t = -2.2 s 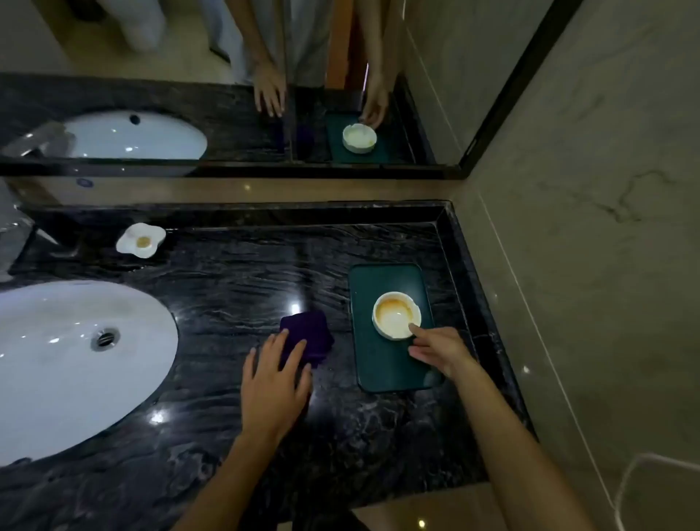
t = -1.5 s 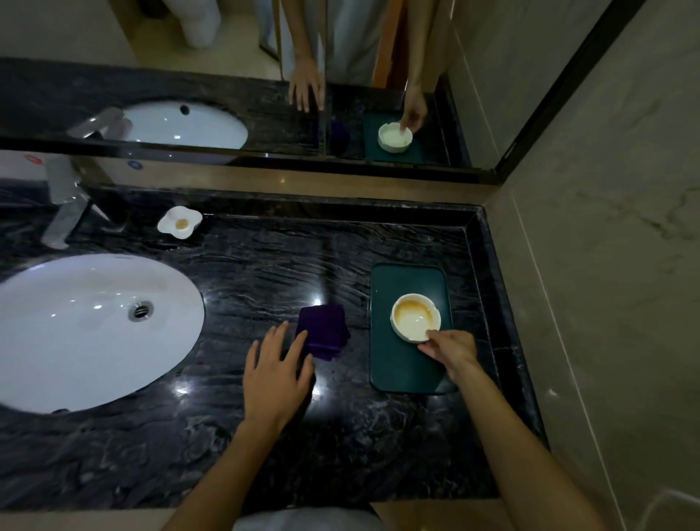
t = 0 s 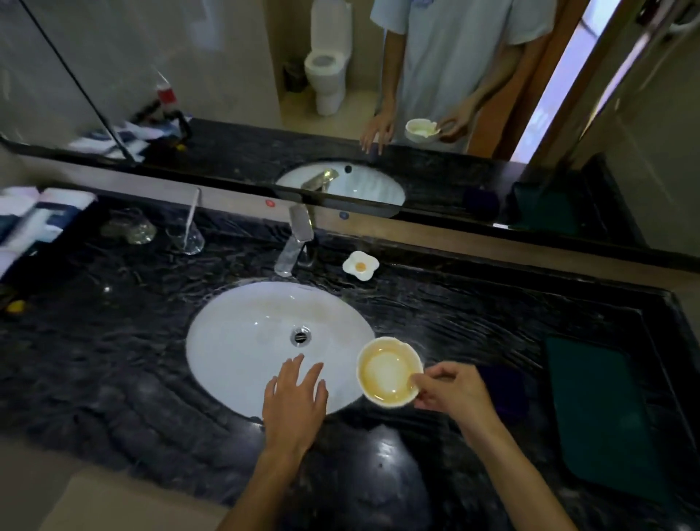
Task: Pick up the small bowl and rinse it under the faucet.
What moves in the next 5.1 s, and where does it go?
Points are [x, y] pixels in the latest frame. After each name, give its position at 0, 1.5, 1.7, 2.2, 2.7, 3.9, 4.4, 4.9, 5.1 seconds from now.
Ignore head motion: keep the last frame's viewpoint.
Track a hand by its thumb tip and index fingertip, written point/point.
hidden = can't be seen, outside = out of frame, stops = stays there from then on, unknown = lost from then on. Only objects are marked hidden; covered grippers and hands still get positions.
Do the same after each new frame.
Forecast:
small white bowl: [389, 372] [285, 318] [287, 317] [288, 298] stops
left hand: [321, 384]/[320, 371] [264, 322]/[277, 323] [268, 320]/[281, 321] [268, 303]/[282, 304] [270, 303]/[284, 305] [272, 309]/[285, 309] [270, 306]/[279, 301] [270, 296]/[280, 296] [271, 297]/[278, 292]
right hand: [412, 382]/[420, 385] [311, 281]/[308, 282] [307, 249]/[300, 252] [306, 236]/[293, 240] [305, 238]/[296, 243] [299, 302]/[295, 286] [301, 310]/[298, 292] stops

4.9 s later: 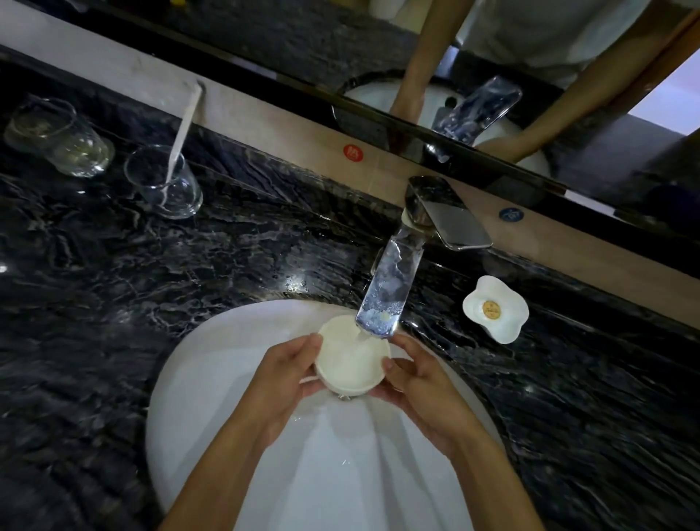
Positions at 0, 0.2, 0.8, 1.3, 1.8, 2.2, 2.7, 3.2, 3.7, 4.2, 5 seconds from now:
small white bowl: [352, 356] [354, 358] [360, 364] [355, 367] [353, 367] [353, 368] [355, 364] [355, 372] [367, 364] [366, 372] [356, 368]
left hand: [321, 338]/[338, 338] [323, 342]/[337, 332] [332, 346]/[346, 342] [328, 366]/[345, 361] [321, 355]/[332, 343] [326, 348]/[333, 352] [324, 353]/[338, 349] [324, 339]/[345, 338] [357, 328]/[371, 330] [369, 357]/[380, 333] [355, 338]/[362, 318]
right hand: [380, 364]/[375, 337] [377, 375]/[379, 341] [384, 377]/[382, 353] [378, 364]/[381, 344] [377, 383]/[382, 349] [378, 373]/[377, 359] [377, 370]/[383, 339] [371, 397]/[386, 356] [357, 401]/[375, 373] [363, 389]/[372, 343] [344, 413]/[355, 330]

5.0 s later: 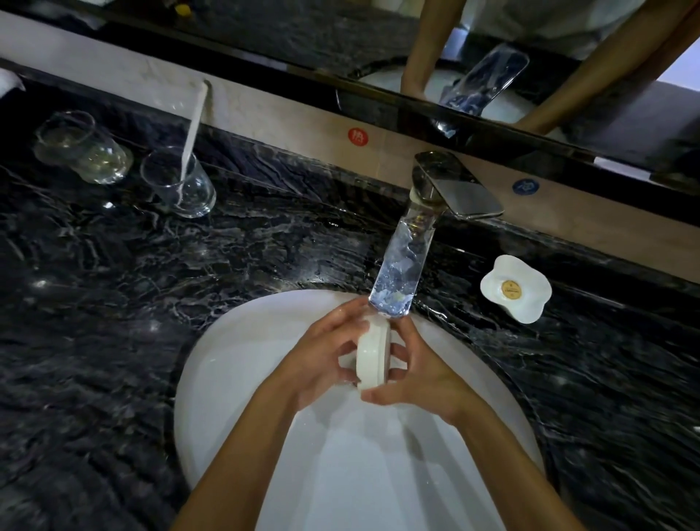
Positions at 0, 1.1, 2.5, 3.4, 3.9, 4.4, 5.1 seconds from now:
left hand: [371, 323]/[377, 304] [377, 349]/[381, 315] [362, 336]/[374, 326] [355, 351]/[363, 337] [345, 348]/[344, 330] [359, 347]/[367, 338] [358, 370]/[362, 334]
right hand: [363, 398]/[371, 315] [368, 383]/[376, 320] [357, 396]/[381, 320] [394, 359]/[398, 341] [384, 368]/[388, 350] [391, 389]/[393, 370] [396, 360]/[396, 341]

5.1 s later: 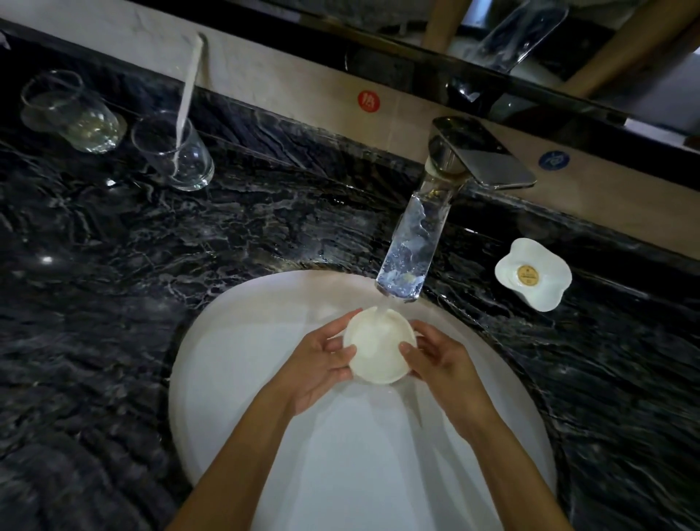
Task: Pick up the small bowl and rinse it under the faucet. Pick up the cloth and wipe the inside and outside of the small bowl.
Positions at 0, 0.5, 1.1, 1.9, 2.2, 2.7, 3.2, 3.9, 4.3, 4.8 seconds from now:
small white bowl: [380, 345] [370, 342] [374, 346] [373, 346] [367, 344] [369, 339] [373, 348] [375, 367] [382, 405] [408, 422]
chrome faucet lever: [483, 153] [483, 153] [483, 153] [483, 153] [483, 153] [479, 153] [480, 172] stops
left hand: [361, 355]/[367, 318] [346, 342]/[351, 317] [352, 337]/[356, 317] [348, 344]/[354, 316] [343, 345]/[349, 317] [342, 340]/[346, 316] [344, 345]/[350, 318] [339, 370]/[344, 334] [343, 416]/[353, 354] [354, 436]/[379, 407]
right hand: [402, 346]/[402, 327] [390, 350]/[384, 336] [389, 357]/[383, 347] [394, 357]/[389, 339] [431, 339]/[417, 340] [519, 176]/[453, 204] [494, 219]/[454, 247] [421, 353]/[412, 358] [422, 422]/[394, 413] [470, 444]/[440, 407]

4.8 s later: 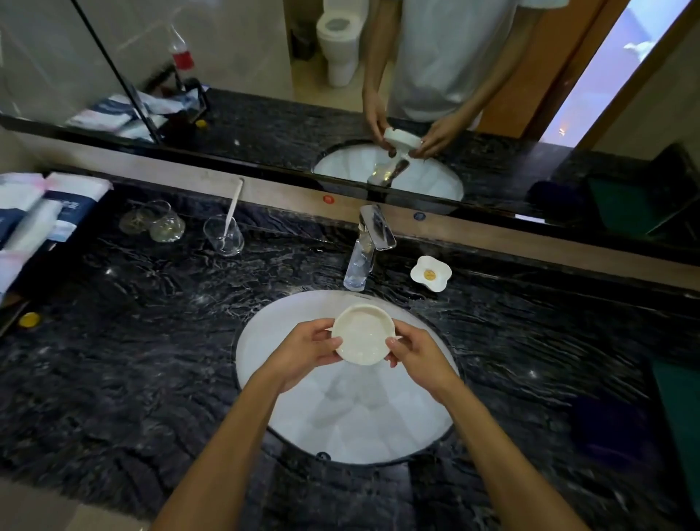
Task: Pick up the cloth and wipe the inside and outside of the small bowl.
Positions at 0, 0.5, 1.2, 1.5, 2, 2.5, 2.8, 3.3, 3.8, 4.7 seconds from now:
small white bowl: [363, 334] [361, 312] [364, 294] [365, 309] [373, 314] [373, 331] [375, 349] [409, 369] [434, 379] [425, 390]
left hand: [341, 342]/[350, 329] [334, 326]/[346, 302] [331, 310]/[342, 276] [334, 320]/[347, 292] [346, 324]/[358, 298] [344, 342]/[359, 320] [351, 359]/[360, 343] [388, 384]/[399, 387] [415, 395]/[427, 394] [407, 405]/[418, 407]
right hand: [390, 339]/[376, 327] [389, 322]/[377, 297] [392, 310]/[388, 276] [389, 326]/[382, 296] [397, 327]/[390, 296] [397, 347]/[389, 315] [400, 361]/[392, 340] [531, 412]/[528, 415] [596, 421]/[632, 427] [596, 439]/[596, 424]

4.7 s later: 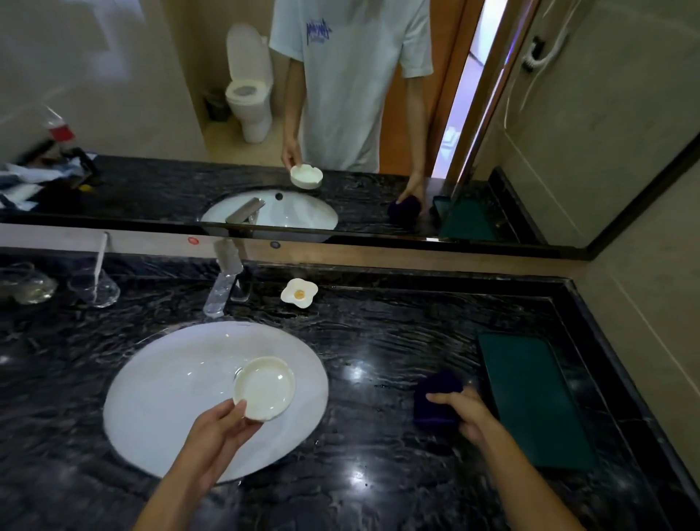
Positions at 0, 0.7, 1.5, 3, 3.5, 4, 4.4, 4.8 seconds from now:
small white bowl: [264, 389] [233, 402] [208, 422] [218, 416] [219, 420] [212, 412] [215, 421] [221, 405]
dark purple cloth: [437, 401] [287, 380] [219, 416] [233, 399] [242, 420] [233, 396] [221, 417] [234, 421]
left hand: [245, 405]/[257, 405] [212, 400]/[224, 405] [198, 399]/[221, 413] [214, 388]/[229, 404] [224, 387]/[226, 411] [209, 383]/[221, 402] [209, 394]/[221, 411] [216, 381]/[218, 400]
right hand: [424, 404]/[435, 394] [276, 387]/[284, 362] [220, 439]/[197, 406] [222, 414]/[215, 383] [224, 444]/[233, 411] [233, 424]/[223, 389] [197, 438]/[202, 411] [229, 431]/[226, 412]

